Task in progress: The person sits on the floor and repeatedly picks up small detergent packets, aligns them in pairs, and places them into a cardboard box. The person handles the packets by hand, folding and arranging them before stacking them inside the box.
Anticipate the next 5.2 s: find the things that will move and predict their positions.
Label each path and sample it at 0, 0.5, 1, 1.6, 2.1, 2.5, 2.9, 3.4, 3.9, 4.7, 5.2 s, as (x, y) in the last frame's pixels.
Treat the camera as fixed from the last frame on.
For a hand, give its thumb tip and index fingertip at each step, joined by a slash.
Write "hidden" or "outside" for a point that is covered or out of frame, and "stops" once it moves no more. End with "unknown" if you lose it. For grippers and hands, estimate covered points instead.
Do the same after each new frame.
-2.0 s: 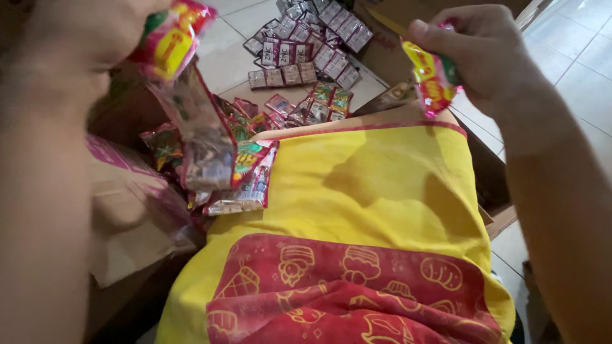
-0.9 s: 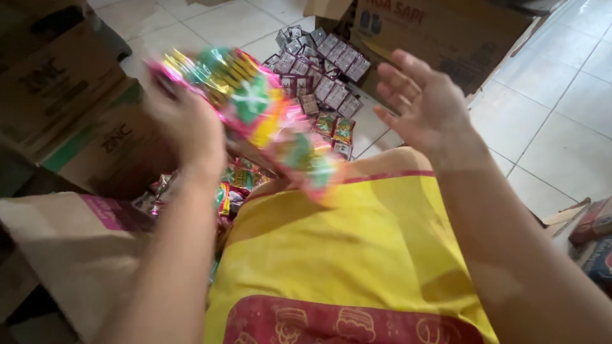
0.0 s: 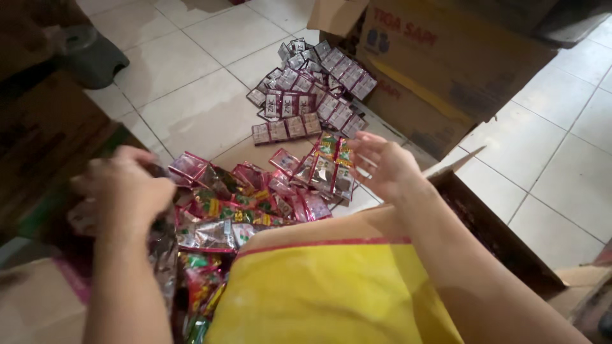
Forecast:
pink and silver detergent sachet strip: (161, 248) (156, 274) stops
double-row detergent sachet strip: (330, 167) (330, 167) (330, 167) (335, 180) (323, 180) (304, 178) (306, 201) (325, 218) (325, 263) (338, 273) (339, 278)
left hand: (162, 185)/(148, 160) (309, 153)/(301, 148) (318, 202)/(313, 194) (313, 206)/(307, 200) (296, 187)/(320, 188) (293, 168)/(304, 187) (291, 186)/(293, 199) (313, 217)/(330, 229) (304, 223)/(261, 187) (350, 265)/(315, 239) (320, 243)/(319, 249)
right hand: (365, 143)/(358, 136) (335, 147)/(332, 146) (339, 183)/(336, 187) (346, 193)/(339, 196) (335, 179)/(336, 177) (310, 179)/(307, 180) (304, 204)/(309, 218) (331, 242)/(335, 250) (335, 289)/(344, 306) (377, 240)/(391, 246) (320, 263)/(331, 254)

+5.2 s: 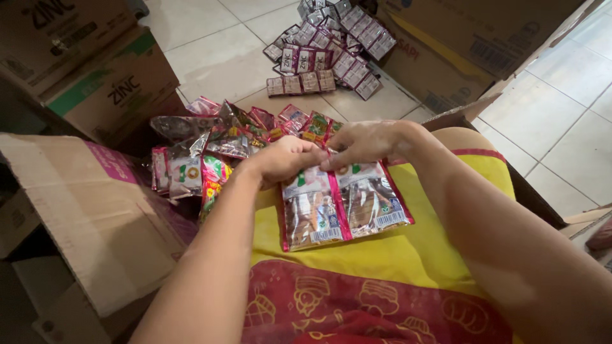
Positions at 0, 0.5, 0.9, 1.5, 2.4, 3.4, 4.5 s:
double-row detergent sachet strip: (339, 199) (335, 195) (340, 185) (340, 190) (342, 121) (332, 117) (352, 122)
left hand: (327, 158)/(325, 167) (316, 138)/(324, 146) (322, 138)/(327, 150) (326, 134)/(330, 139) (313, 143)/(312, 134) (337, 130)/(327, 98) (341, 97)/(332, 87)
right hand: (327, 169)/(336, 168) (322, 153)/(318, 151) (341, 149)/(328, 150) (328, 139)/(343, 143) (417, 67)/(356, 73) (345, 139)/(340, 114) (371, 120)/(350, 97)

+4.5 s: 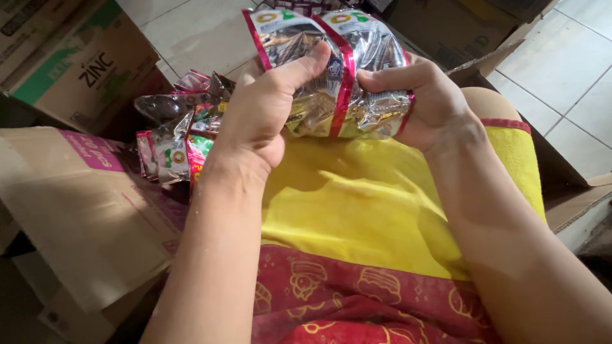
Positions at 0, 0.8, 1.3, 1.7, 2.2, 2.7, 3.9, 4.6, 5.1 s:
double-row detergent sachet strip: (342, 76) (315, 57) (338, 71) (326, 64) (346, 58) (337, 71) (333, 62) (354, 83) (346, 88)
left hand: (325, 45)/(318, 34) outside (316, 70)/(320, 74) (265, 7)/(278, 9) (310, 47)/(316, 55) outside (331, 62)/(326, 52) (327, 74)/(342, 67) (343, 69)/(341, 69)
right hand: (365, 73)/(340, 46) (346, 97)/(331, 88) (433, 12)/(371, 26) (353, 92)/(339, 59) (478, 2)/outside (379, 54)/(364, 56) (362, 61)/(353, 61) (385, 50)/(366, 68) (364, 96)/(364, 62)

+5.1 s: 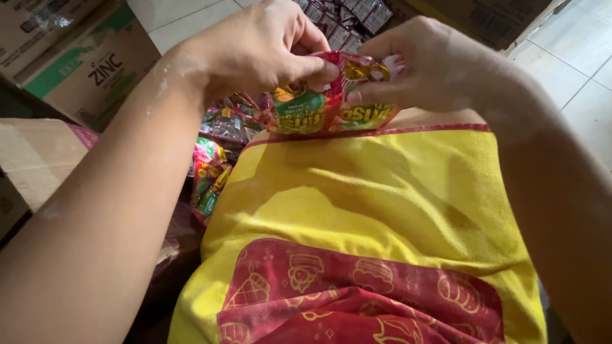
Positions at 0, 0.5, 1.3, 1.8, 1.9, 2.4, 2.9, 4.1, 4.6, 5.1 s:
double-row detergent sachet strip: (335, 96) (358, 102) (357, 100) (351, 106) (346, 105) (315, 86) (332, 39) (356, 70) stops
open cardboard box of sachets: (512, 154) (512, 154) (512, 154) (512, 154) (512, 154) (512, 154) (512, 154) (512, 154) (512, 154) (505, 55)
left hand: (332, 78)/(329, 79) (365, 58)/(361, 63) (355, 29)/(350, 45) (355, 64)/(347, 81) (349, 65)/(341, 84) (313, 46)/(308, 63) outside (326, 61)/(318, 60) (454, 105)/(453, 102) (462, 138)/(454, 130)
right hand: (351, 103)/(351, 73) (383, 56)/(359, 66) (365, 53)/(367, 48) (365, 79)/(358, 65) (363, 82)/(353, 65) (330, 61)/(320, 43) (363, 16)/(368, 11) (405, 36)/(398, 39) (453, 84)/(467, 69) (456, 135)/(506, 108)

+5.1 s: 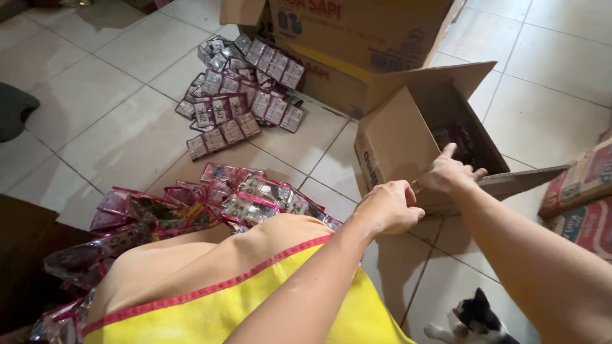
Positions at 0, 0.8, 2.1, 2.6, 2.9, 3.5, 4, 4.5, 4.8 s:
open cardboard box of sachets: (432, 143) (440, 218) (454, 249) (439, 251) (481, 277) (481, 277) (481, 277) (464, 258) (457, 248)
short folded detergent sachet strip: hidden (437, 254) (437, 254) (416, 256) (416, 250) (443, 269) (253, 142) (269, 196) (269, 196)
left hand: (422, 213)/(411, 201) (388, 250)/(399, 223) outside/(413, 334) (412, 321)/(407, 311) (422, 243)/(388, 226) (392, 165)/(402, 159) (244, 124)/(233, 100) (298, 180)/(281, 161) (399, 250)/(394, 233)
right hand: (417, 187)/(454, 146) (445, 302)/(445, 296) (403, 293)/(398, 298) (377, 271)/(374, 271) (400, 254)/(398, 246) (391, 249)/(402, 205) (438, 215)/(443, 205) (385, 260)/(377, 264) (377, 257)/(374, 256)

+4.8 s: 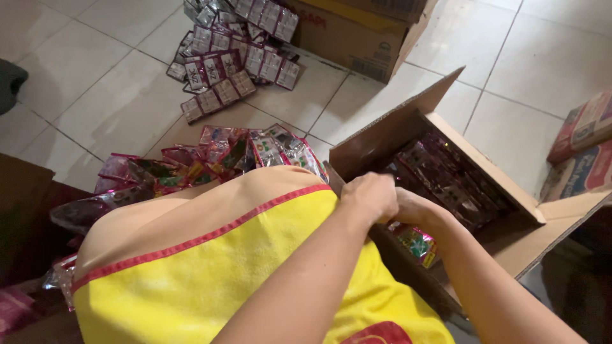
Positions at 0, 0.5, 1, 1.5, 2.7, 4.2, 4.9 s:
open cardboard box of sachets: (445, 196) (399, 191) (388, 191) (464, 329) stops
double-row Rinso sachet strip: (416, 244) (402, 241) (399, 251) (403, 218) (437, 182) (437, 213) (439, 217)
left hand: (391, 204)/(386, 188) (362, 246)/(370, 228) (360, 248)/(377, 220) (373, 217)/(380, 169) (414, 163)/(390, 154) (398, 168)/(406, 157) (402, 189)/(400, 167)
right hand: (370, 213)/(368, 213) (389, 264)/(385, 247) (400, 275)/(395, 245) (397, 210)/(412, 224) (436, 150)/(453, 151) (473, 160)/(489, 146) (475, 169)/(460, 149)

